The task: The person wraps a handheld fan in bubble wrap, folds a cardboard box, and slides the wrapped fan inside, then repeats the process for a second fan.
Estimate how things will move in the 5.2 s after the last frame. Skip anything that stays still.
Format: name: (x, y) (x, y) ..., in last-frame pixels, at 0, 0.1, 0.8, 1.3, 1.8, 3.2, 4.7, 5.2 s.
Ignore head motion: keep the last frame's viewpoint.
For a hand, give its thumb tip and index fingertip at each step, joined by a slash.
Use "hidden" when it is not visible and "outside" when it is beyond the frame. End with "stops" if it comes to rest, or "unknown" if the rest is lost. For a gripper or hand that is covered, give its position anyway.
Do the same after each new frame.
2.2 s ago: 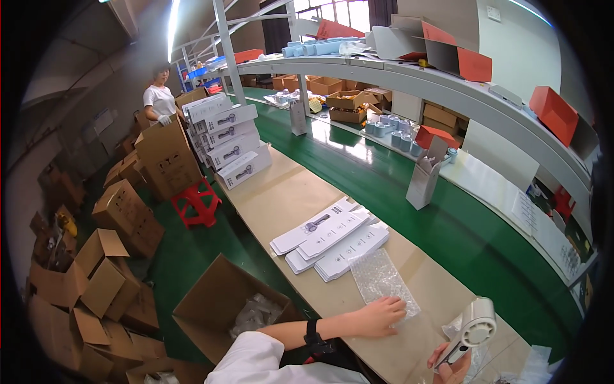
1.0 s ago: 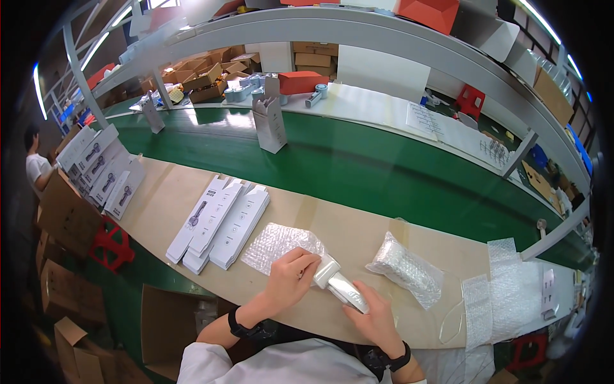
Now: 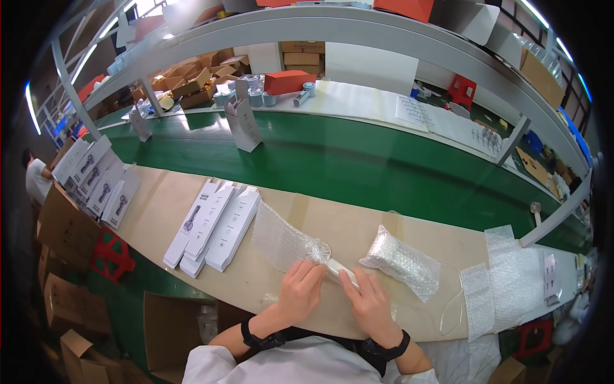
white handheld fan: (331, 266) (329, 268) (324, 281) (328, 276) (332, 277) (317, 261) (375, 243) (375, 243)
bubble wrap bag: (285, 240) (285, 242) (315, 234) (338, 235) (326, 235) (315, 258) (377, 243) (377, 243)
white printed fan box: (200, 222) (200, 222) (200, 222) (200, 222) (200, 222) (200, 222) (303, 271) (324, 278)
left hand: (322, 275)/(324, 271) (320, 271)/(320, 267) (314, 284)/(318, 267) (308, 263)/(307, 249) (302, 264)/(306, 253) (335, 289)/(344, 279) (301, 313)/(297, 254) (325, 311)/(331, 259)
right hand: (357, 293)/(343, 273) (354, 294)/(343, 273) (338, 302)/(330, 282) (332, 299)/(343, 274) (337, 301)/(347, 278) (348, 289)/(350, 274) (352, 284)/(342, 259) (358, 290)/(353, 270)

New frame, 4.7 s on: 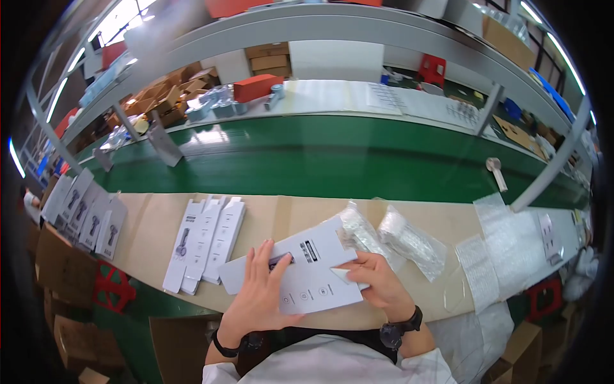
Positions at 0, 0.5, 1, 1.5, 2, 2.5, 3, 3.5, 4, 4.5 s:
white printed fan box: (297, 271) (329, 274) (359, 277) (374, 277) (366, 275) (359, 271) (364, 268) (361, 270) (358, 266) (357, 266)
left hand: (303, 312)/(288, 255) (326, 307)/(322, 255) (348, 313)/(334, 270) (344, 292)/(339, 250) (334, 282)/(317, 280) (338, 282)/(342, 271) (332, 288)/(342, 272) (338, 281)/(344, 264) (328, 276)/(342, 251) (337, 268)/(340, 264)
right hand: (348, 276)/(334, 253) (355, 282)/(347, 262) (360, 301)/(368, 250) (380, 281)/(366, 248) (384, 288)/(361, 245) (348, 282)/(354, 247) (361, 298)/(353, 257) (361, 290)/(354, 256) (356, 284)/(351, 253) (350, 282)/(347, 258)

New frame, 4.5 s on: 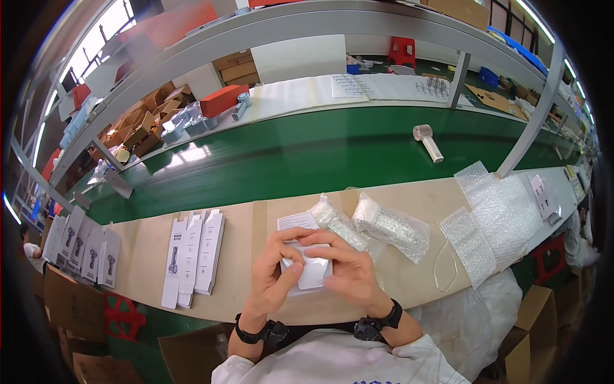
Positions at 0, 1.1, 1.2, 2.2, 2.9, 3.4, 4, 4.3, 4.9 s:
white handheld fan: (337, 224) (337, 224) (337, 224) (337, 224) (337, 224) (344, 229) (324, 260) (330, 251) (337, 238)
bubble wrap bag: (337, 224) (337, 224) (337, 224) (337, 224) (337, 224) (354, 243) (342, 267) (347, 259) (334, 249)
white printed fan box: (306, 263) (309, 260) (309, 260) (289, 264) (284, 277) (260, 244) (268, 258) (273, 258) (286, 254)
left hand: (300, 266)/(303, 261) (302, 245)/(311, 233) (302, 245)/(311, 233) (298, 292)/(285, 241) (270, 293)/(259, 258) (262, 271)/(236, 225) (278, 282)/(270, 237) (286, 280)/(272, 237) (296, 282)/(279, 241)
right hand: (319, 278)/(307, 255) (308, 258)/(310, 236) (308, 258)/(310, 236) (320, 280)/(327, 218) (305, 270)/(295, 277) (366, 249)/(363, 235) (363, 253)/(360, 252) (366, 243)/(370, 251) (333, 253)/(333, 238)

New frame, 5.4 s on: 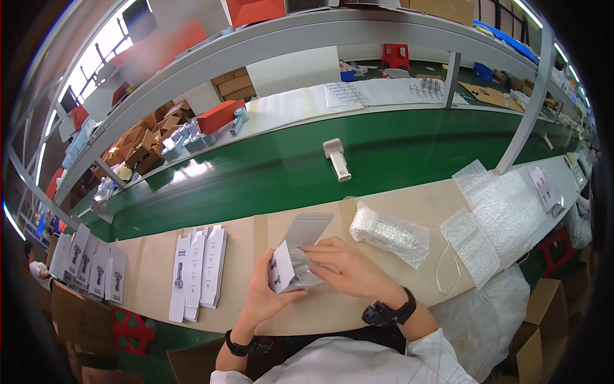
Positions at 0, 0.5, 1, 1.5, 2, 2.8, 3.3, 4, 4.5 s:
white handheld fan: (300, 264) (296, 264) (293, 264) (290, 274) (295, 258) hidden hidden hidden hidden
bubble wrap bag: (303, 270) (293, 272) (282, 269) (291, 277) (295, 262) hidden hidden hidden hidden
white printed fan box: (290, 263) (294, 261) (291, 260) (294, 266) (297, 258) (219, 159) (203, 168) stops
white handheld fan: (337, 158) (337, 158) (337, 158) (337, 158) (337, 158) (337, 158) (313, 150) (384, 256) (380, 264)
bubble wrap bag: (470, 247) (470, 247) (470, 247) (470, 247) (470, 247) (476, 240) (400, 227) (301, 252) (291, 256)
left hand: (306, 292)/(280, 251) (303, 293)/(276, 248) (300, 292)/(279, 247) (303, 295)/(287, 246) (308, 284)/(279, 244) (233, 181)/(212, 186) (269, 179)/(259, 187) (315, 296)/(317, 283) (309, 282)/(308, 281)
right hand: (320, 263)/(311, 253) (302, 282)/(295, 267) (302, 290)/(288, 278) (315, 279)/(300, 255) (334, 249)/(327, 237) (477, 263)/(479, 260) (407, 265)/(412, 257) (380, 266)/(373, 263) (377, 275)/(375, 271)

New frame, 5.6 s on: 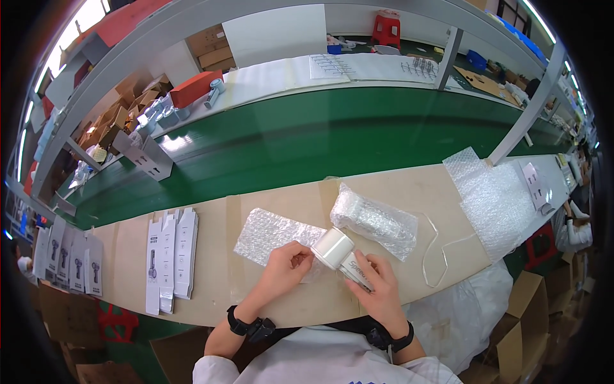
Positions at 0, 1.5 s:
white handheld fan: (345, 259) (316, 270)
bubble wrap bag: (278, 242) (266, 255)
right hand: (353, 282)/(357, 254) (326, 286)/(329, 266)

